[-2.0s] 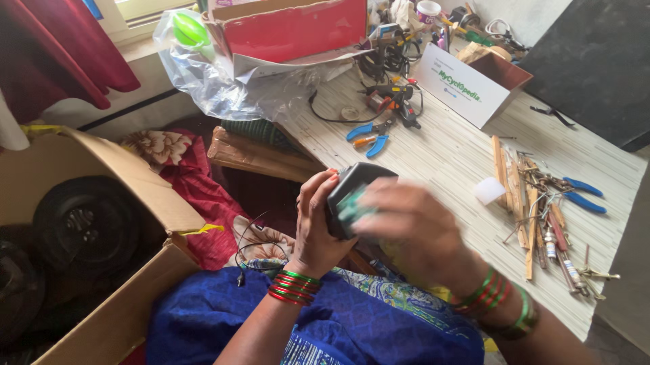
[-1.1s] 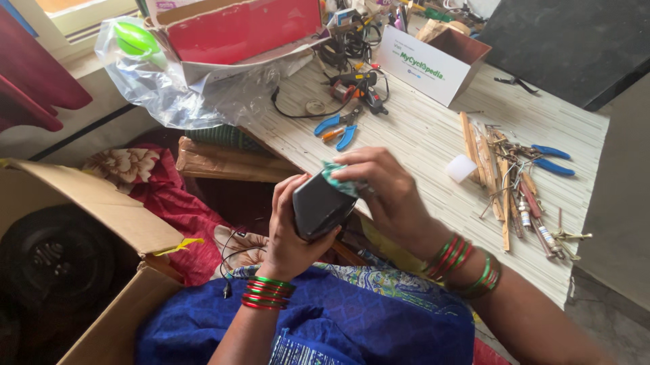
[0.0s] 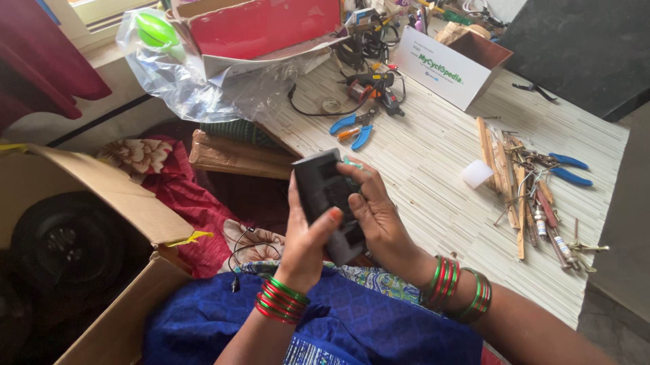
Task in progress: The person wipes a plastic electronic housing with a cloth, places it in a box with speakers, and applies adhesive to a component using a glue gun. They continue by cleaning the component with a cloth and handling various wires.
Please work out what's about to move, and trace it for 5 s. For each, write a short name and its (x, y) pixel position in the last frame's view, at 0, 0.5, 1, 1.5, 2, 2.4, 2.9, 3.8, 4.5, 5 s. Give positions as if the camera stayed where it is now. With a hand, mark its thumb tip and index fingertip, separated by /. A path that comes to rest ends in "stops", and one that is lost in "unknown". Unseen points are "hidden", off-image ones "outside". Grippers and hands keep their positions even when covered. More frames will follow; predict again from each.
small black speaker with orange stripe: (330, 203) (326, 214) (304, 204) (318, 217) (321, 225) (316, 229) (292, 220) (329, 219) (341, 200) (333, 198)
green patterned cloth: (351, 164) (364, 169) (353, 206) (353, 207) (380, 193) (396, 196) (369, 225) (378, 207) (366, 210) (382, 177)
left hand: (334, 213)/(308, 166) (292, 211)/(347, 184) (264, 202)/(312, 167) (273, 204)/(315, 186) (283, 221)/(351, 193) (282, 244)/(320, 178) (259, 252)/(285, 167) (306, 225)/(325, 171) (349, 217)/(324, 162) (341, 214)/(307, 161)
right hand: (350, 198)/(342, 167) (372, 186)/(363, 169) (366, 218)/(343, 211) (359, 228)/(350, 207) (383, 201)/(371, 174) (408, 210)/(379, 195) (379, 236)/(351, 223) (378, 205)/(373, 192) (363, 217)/(357, 190) (395, 190)/(385, 193)

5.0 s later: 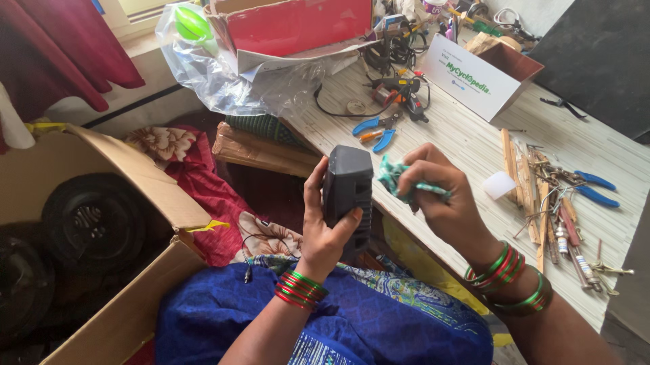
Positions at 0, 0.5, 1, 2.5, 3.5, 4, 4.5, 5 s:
small black speaker with orange stripe: (349, 198) (352, 201) (358, 194) (351, 204) (342, 203) (335, 198) (326, 194) (324, 192)
green patterned cloth: (400, 179) (387, 184) (401, 189) (368, 215) (384, 197) (356, 238) (359, 235) (344, 225)
left hand: (356, 214)/(326, 159) (363, 209)/(333, 161) (369, 213)/(339, 161) (342, 199)/(328, 163) (329, 192)/(313, 160) (313, 187)/(308, 159) (294, 194)/(295, 159) (304, 186)/(291, 155)
right hand: (413, 193)/(403, 195) (385, 194)/(385, 175) (390, 190)/(394, 178) (377, 232)/(362, 211) (382, 211)/(380, 194) (365, 258)/(353, 239) (363, 245)/(351, 231) (370, 240)/(346, 226)

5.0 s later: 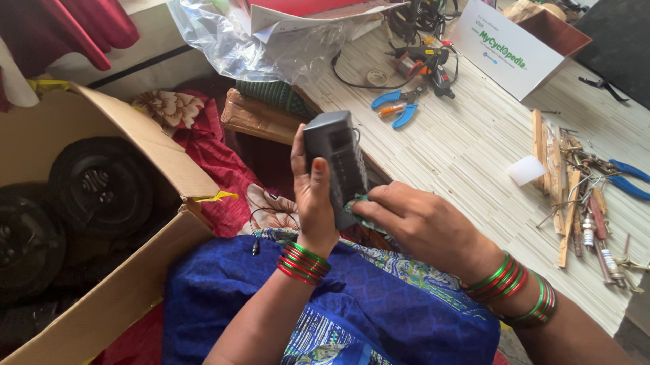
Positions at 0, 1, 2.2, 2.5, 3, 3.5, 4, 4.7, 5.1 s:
small black speaker with orange stripe: (337, 169) (349, 178) (337, 185) (337, 184) (329, 184) (360, 176) (387, 181) (376, 156) (378, 160)
green patterned cloth: (360, 206) (369, 216) (412, 200) (402, 207) (466, 118) (477, 132) stops
left hand: (317, 161)/(304, 127) (314, 161)/(357, 158) (306, 192)/(357, 152) (306, 193)/(359, 154) (288, 182)/(336, 140) (314, 159)/(352, 157) (392, 204)/(356, 142) (306, 169)/(374, 159) (317, 171)/(339, 142)
right hand: (384, 222)/(360, 206) (383, 222)/(361, 213) (419, 214)/(407, 202) (403, 220)/(393, 210) (461, 141)/(462, 114) (409, 186)/(382, 141) (428, 158)/(411, 135) (397, 186)/(432, 109) (392, 174)/(434, 111)

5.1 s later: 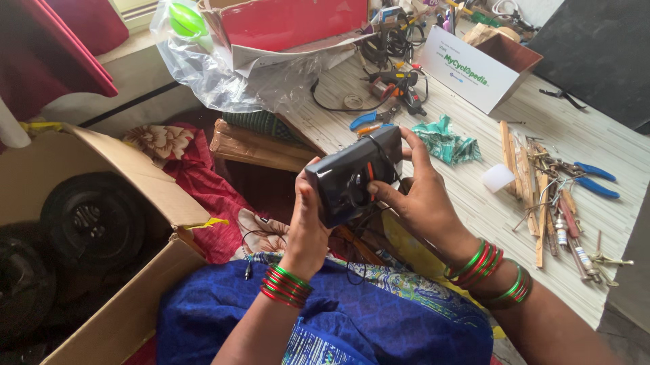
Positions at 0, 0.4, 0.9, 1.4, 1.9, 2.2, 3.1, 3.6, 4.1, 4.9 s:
small black speaker with orange stripe: (355, 174) (331, 160) (307, 156) (289, 238) (318, 160) (336, 173) (292, 155) (329, 247) (315, 198) (179, 135)
left hand: (298, 188)/(319, 160) (316, 183)/(305, 160) (250, 182)/(289, 172) (267, 252)/(282, 192) (290, 179)/(269, 137) (266, 171)/(297, 162) (278, 175)/(237, 127) (268, 220)/(312, 177) (296, 200)/(280, 151) (147, 145)/(168, 128)
right hand: (368, 186)/(402, 126) (372, 185)/(381, 132) (356, 219)/(359, 238) (347, 233)/(359, 252) (367, 218)/(348, 226) (344, 240)/(341, 252) (359, 221)/(346, 231) (356, 223)/(359, 223) (389, 193)/(375, 165) (212, 172)/(177, 140)

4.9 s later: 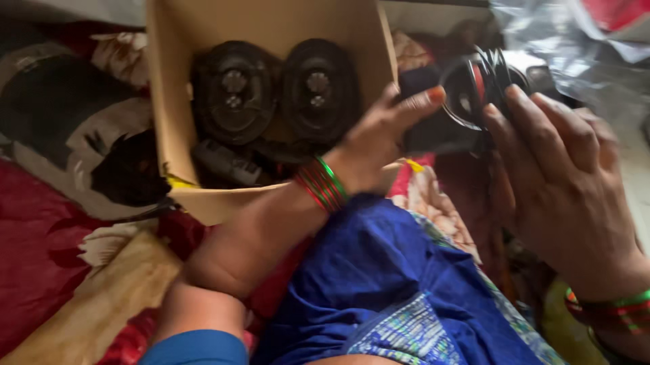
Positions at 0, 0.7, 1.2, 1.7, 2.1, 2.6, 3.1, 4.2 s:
small black speaker with orange stripe: (472, 101) (261, 142) (261, 178) (251, 185) (259, 183) (260, 174) (255, 160) hidden
left hand: (429, 94)/(436, 83) (256, 139)/(243, 133) (249, 190)/(245, 159) (224, 195)/(252, 165) (242, 215)/(255, 171) (243, 185)/(248, 153) (238, 144)/(243, 135) (478, 162)/(483, 142)
right hand: (493, 159)/(489, 110) (293, 153)/(284, 149) (282, 187)/(268, 189) (272, 202)/(265, 205) (273, 183)/(262, 163) (279, 172)/(273, 144) (280, 168)/(275, 142) (556, 171)/(548, 144)

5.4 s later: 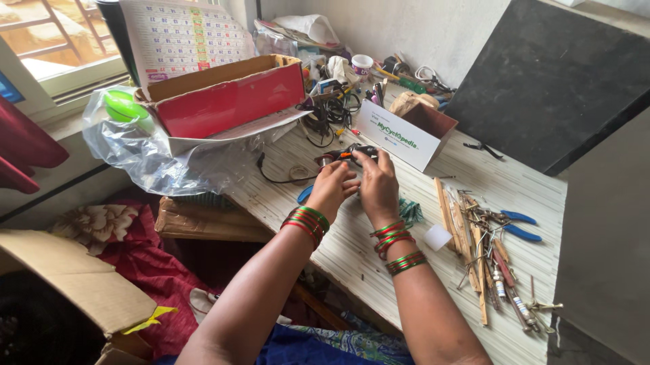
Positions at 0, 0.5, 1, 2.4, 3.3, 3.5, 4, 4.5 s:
black glue gun with orange trigger: (355, 155) (345, 161) (336, 158) (200, 275) (200, 285) (212, 303) (228, 321) (171, 260)
left hand: (344, 165)/(345, 163) (328, 140)/(338, 151) (322, 205)/(328, 160) (214, 293)/(212, 268) (203, 307)/(221, 271) (214, 325)/(236, 287) (235, 346)/(246, 298) (175, 276)/(180, 263)
right hand: (367, 170)/(356, 151) (369, 171)/(358, 160) (369, 161)/(363, 142) (261, 272)/(255, 274) (255, 300)/(257, 273) (252, 313)/(247, 287) (272, 281)/(271, 276) (285, 269)/(282, 267)

